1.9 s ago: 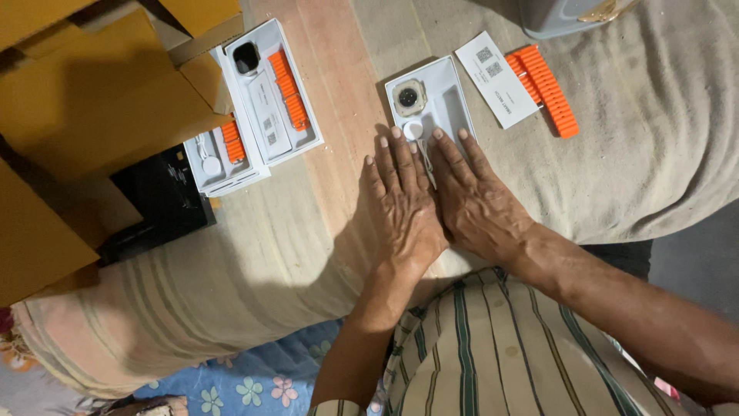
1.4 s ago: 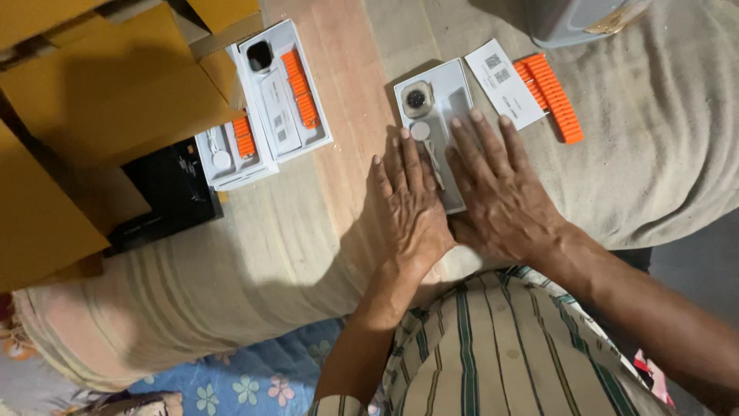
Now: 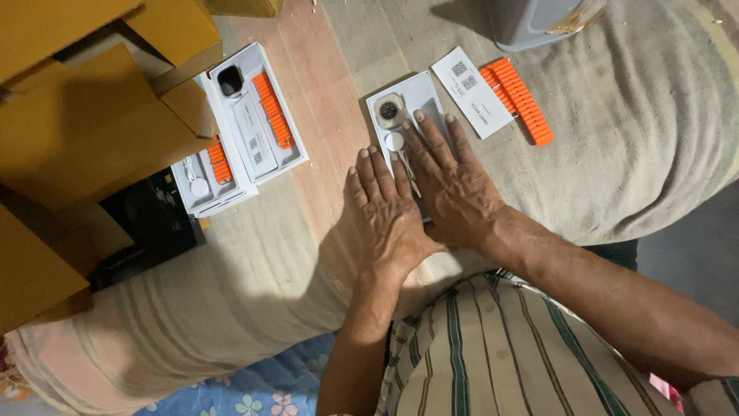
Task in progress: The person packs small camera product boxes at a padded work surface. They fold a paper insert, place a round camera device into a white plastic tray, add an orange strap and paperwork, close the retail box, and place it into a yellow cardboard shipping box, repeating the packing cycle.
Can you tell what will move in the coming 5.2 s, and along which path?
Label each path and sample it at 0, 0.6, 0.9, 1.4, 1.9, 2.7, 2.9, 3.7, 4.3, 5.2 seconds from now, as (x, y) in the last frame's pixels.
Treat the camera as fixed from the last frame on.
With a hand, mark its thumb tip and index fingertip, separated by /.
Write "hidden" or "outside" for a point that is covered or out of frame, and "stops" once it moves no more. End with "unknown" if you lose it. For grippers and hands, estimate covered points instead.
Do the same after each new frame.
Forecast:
orange watch strap: (517, 99) (517, 99) (517, 99) (517, 99) (517, 99) (566, 151) (560, 171) (556, 175) (545, 168) (507, 197)
white paper insert with QR codes: (472, 92) (472, 92) (472, 92) (472, 92) (472, 92) (472, 92) (472, 92) (472, 92) (472, 92) (586, 106)
left hand: (458, 241)/(390, 153) (430, 217)/(389, 146) (454, 244)/(382, 157) (559, 219)/(551, 182) (536, 188)/(518, 203) (522, 179)/(523, 158) (531, 171)/(531, 161) (527, 178)/(525, 171) (471, 141)/(476, 120) (569, 89)/(572, 89)
right hand: (419, 219)/(406, 148) (425, 232)/(400, 189) (536, 165)/(525, 130) outside (530, 96)/(542, 87) (558, 146)/(559, 135) (560, 162)/(557, 153) (560, 156)/(547, 154) (542, 159)/(537, 149) (508, 191)/(501, 177)

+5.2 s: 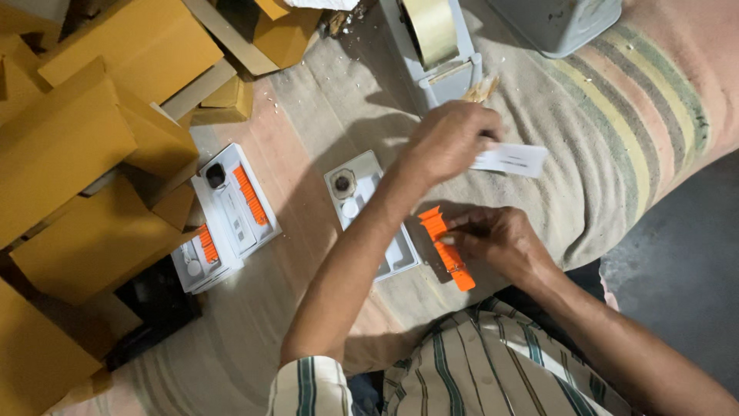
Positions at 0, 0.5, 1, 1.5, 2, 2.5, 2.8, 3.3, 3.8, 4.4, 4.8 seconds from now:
orange watch strap: (447, 247) (426, 211) (412, 192) (414, 189) (428, 211) stops
white paper insert with QR codes: (506, 158) (487, 168) stops
strip of clear tape: hidden hidden hidden hidden hidden hidden (451, 72) (458, 107) (459, 110) (456, 106) (463, 111)
left hand: (489, 146)/(492, 146) (425, 151)/(436, 126) (398, 270)/(352, 232) (419, 265)/(393, 236) (406, 242)/(387, 219) (449, 123)/(455, 97) (444, 122)/(458, 102) (427, 88)/(452, 97) (458, 84)/(459, 90) (433, 75)/(448, 92) (458, 88)/(460, 95)
right hand: (455, 239)/(448, 226) (429, 195)/(426, 184) (414, 198)/(422, 172) (418, 201)/(432, 184) (456, 134)/(469, 109) (458, 49)/(477, 8) (457, 63)/(478, 26) (471, 106)/(490, 81) (469, 106)/(485, 84) (474, 106)/(494, 85) (470, 118)/(493, 103)

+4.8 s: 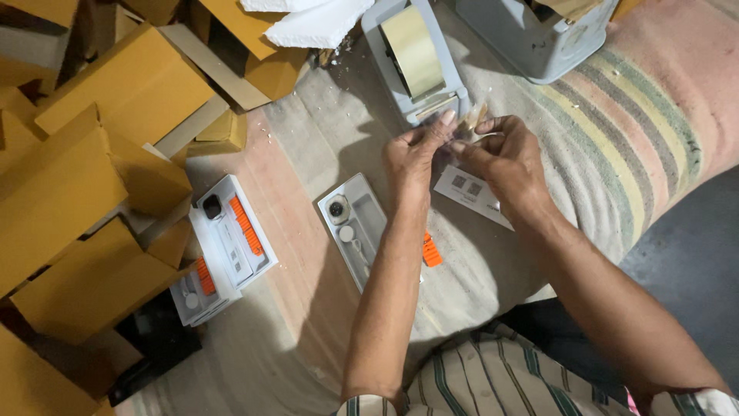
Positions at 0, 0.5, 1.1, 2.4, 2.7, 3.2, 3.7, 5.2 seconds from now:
strip of clear tape: (453, 139) (462, 143) (413, 253) (382, 243) (380, 241) (373, 238) (374, 228) (368, 214)
left hand: (445, 117)/(449, 121) (448, 135)/(446, 138) (400, 242)/(397, 220) (395, 295)/(355, 272) (400, 287)/(353, 263) (404, 288)/(349, 259) (419, 302)/(382, 256) (415, 303)/(389, 262)
right hand: (459, 146)/(481, 130) (467, 162)/(480, 141) (471, 234)/(436, 229) (413, 219)/(422, 211) (405, 218)/(413, 211) (402, 224)/(410, 216) (393, 231)/(405, 224) (391, 215)/(381, 196)

